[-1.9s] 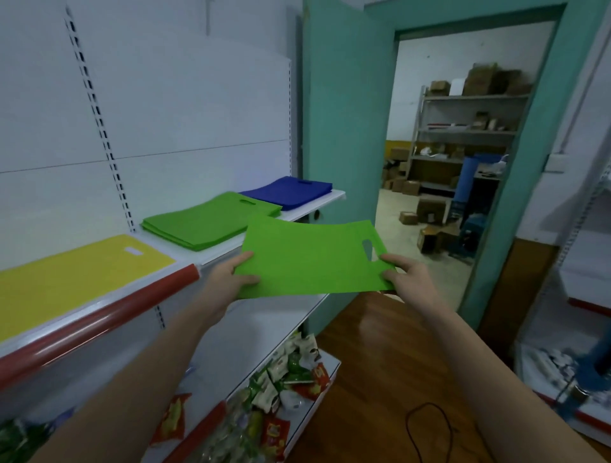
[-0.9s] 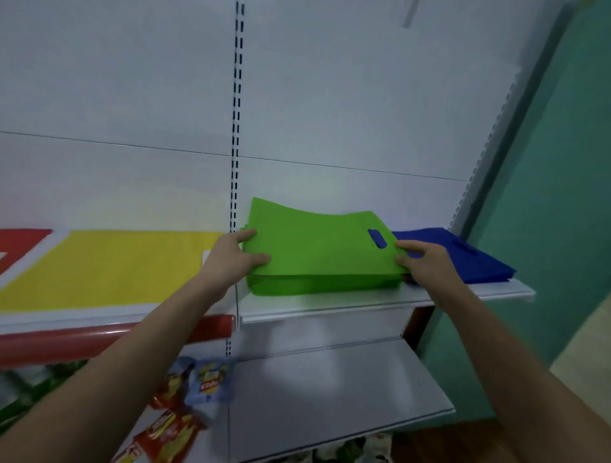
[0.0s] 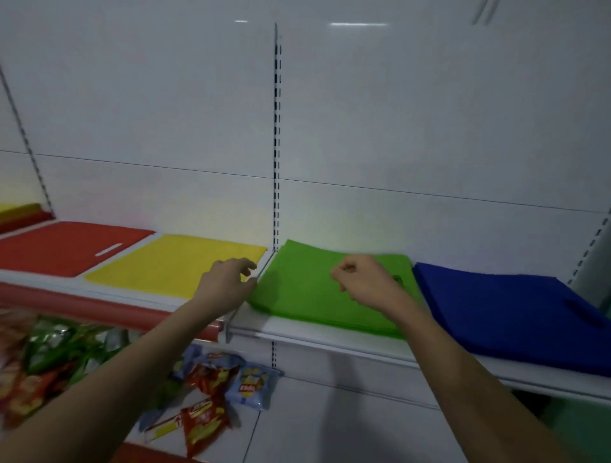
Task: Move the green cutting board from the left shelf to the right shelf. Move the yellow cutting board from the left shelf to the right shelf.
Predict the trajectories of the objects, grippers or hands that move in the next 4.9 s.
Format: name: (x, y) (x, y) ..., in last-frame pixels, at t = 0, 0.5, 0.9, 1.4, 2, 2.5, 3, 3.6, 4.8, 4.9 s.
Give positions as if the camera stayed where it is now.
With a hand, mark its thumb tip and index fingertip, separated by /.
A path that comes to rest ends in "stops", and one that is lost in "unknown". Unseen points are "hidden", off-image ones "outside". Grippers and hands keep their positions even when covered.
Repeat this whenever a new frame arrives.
yellow cutting board: (13, 208) (13, 208) (13, 208) (13, 208) (13, 208) (13, 208) (13, 208) (18, 234) (25, 211) (33, 217)
left hand: (254, 277)/(255, 264) outside outside outside outside outside outside outside outside outside
right hand: (332, 270)/(333, 280) (51, 298)/(95, 320) outside outside outside outside outside outside outside outside

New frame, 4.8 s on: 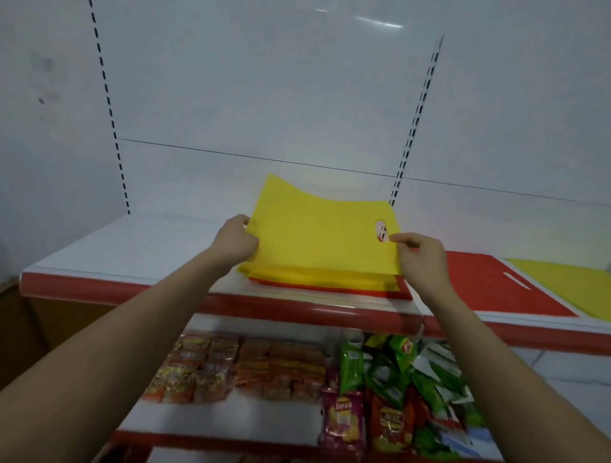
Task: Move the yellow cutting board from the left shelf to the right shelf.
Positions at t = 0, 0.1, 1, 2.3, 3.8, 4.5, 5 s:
yellow cutting board: (323, 234) (333, 242) outside (607, 293) hidden hidden hidden
yellow cutting board: (320, 279) (320, 279) (320, 279) (320, 279) (320, 279) (320, 279) (306, 256)
left hand: (250, 240)/(256, 231) (257, 247)/(264, 220) (584, 358)/(545, 303) (595, 309)/(551, 284) (474, 429)/(439, 444) (310, 316)/(297, 321) (276, 258)/(257, 253)
right hand: (405, 248)/(389, 241) (420, 251)/(404, 241) outside outside (492, 381)/(518, 384) (356, 304)/(370, 315) (381, 259)/(379, 251)

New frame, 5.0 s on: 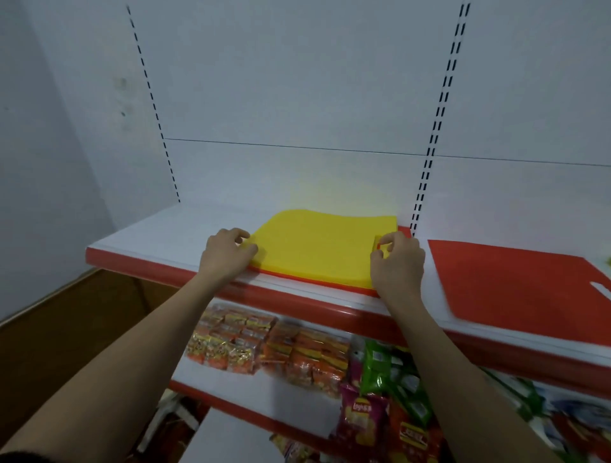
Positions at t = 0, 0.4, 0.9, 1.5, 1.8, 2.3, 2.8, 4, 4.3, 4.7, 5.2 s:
yellow cutting board: (323, 245) (337, 247) (350, 241) (366, 226) (430, 245) outside outside outside outside stops
left hand: (258, 245)/(251, 240) (262, 249)/(251, 235) (271, 248)/(254, 240) (269, 241)/(270, 227) (324, 255)/(333, 216) (559, 334)/(554, 287) outside outside outside outside outside/(582, 379)
right hand: (381, 253)/(381, 244) (382, 259)/(393, 253) (401, 266)/(388, 254) (434, 276)/(413, 253) (564, 317)/(539, 279) outside outside outside outside outside outside

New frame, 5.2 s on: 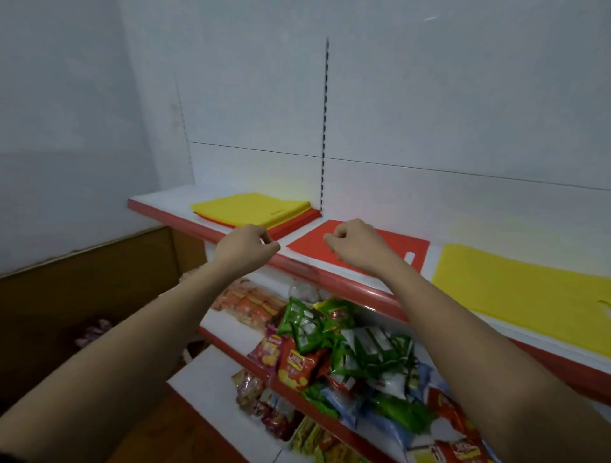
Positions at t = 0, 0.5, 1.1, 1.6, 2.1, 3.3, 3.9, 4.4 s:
yellow cutting board: (251, 208) (251, 208) (251, 208) (251, 208) (256, 214) (269, 195) (325, 221) (437, 292)
left hand: (280, 242)/(272, 249) (130, 236)/(125, 244) (168, 219)/(166, 223) (197, 201)/(200, 198) (212, 206)/(215, 199) (205, 190)/(206, 185) (229, 203)/(244, 193) (304, 263)/(320, 242)
right hand: (326, 237)/(341, 253) (182, 237)/(191, 247) (205, 219)/(208, 225) (264, 215)/(268, 212) (269, 218)/(275, 217) (261, 202)/(259, 194) (293, 233)/(307, 217) (426, 347)/(456, 326)

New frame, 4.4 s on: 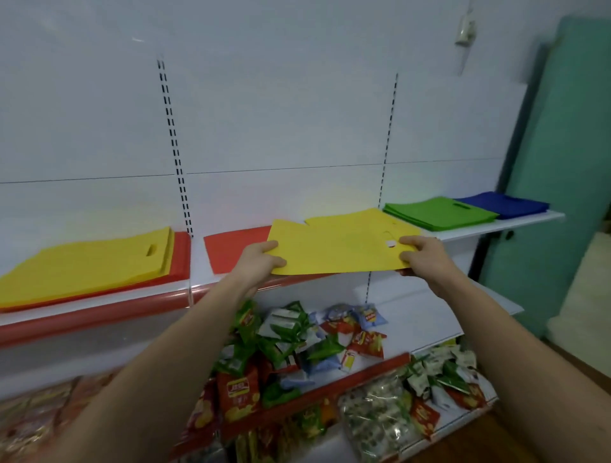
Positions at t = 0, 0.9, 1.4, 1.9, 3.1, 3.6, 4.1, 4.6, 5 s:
yellow cutting board: (336, 247) (355, 227) (353, 233) (349, 223) stops
left hand: (283, 265)/(272, 245) (327, 238)/(315, 225) (341, 240)/(323, 234) (330, 229)/(321, 226) (14, 354)/(8, 365) outside (15, 282)/outside (33, 281)/(6, 280) (25, 282)/(8, 283)
right hand: (404, 257)/(401, 243) (408, 216)/(405, 214) (408, 223)/(405, 221) (380, 210)/(381, 214) (115, 302)/(144, 303) (101, 267)/(104, 272) (162, 253)/(164, 252) (171, 256)/(160, 252) (170, 254)/(159, 252)

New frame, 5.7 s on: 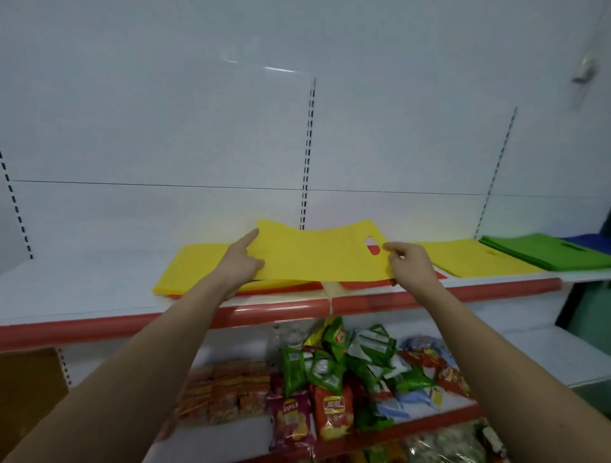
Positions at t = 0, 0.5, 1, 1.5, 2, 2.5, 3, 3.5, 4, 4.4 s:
yellow cutting board: (317, 254) (440, 267) (485, 286) (466, 262) (436, 264) (423, 262) (423, 262) (423, 262) (423, 262) hidden
left hand: (259, 262)/(258, 230) (415, 279)/(397, 260) (475, 298)/(452, 277) (464, 267)/(444, 247) (462, 269)/(436, 256) (462, 255)/(444, 251) (436, 271)/(425, 278) (358, 359)/(348, 382) (269, 344)/(261, 361) (211, 283)/(206, 291)
right hand: (396, 255)/(386, 247) (570, 288)/(558, 269) outside/(603, 292) (562, 267)/(549, 255) (524, 255)/(517, 247) (523, 241)/(515, 240) (458, 260)/(458, 271) (376, 307)/(400, 309) (303, 317)/(322, 320) (283, 265)/(283, 270)

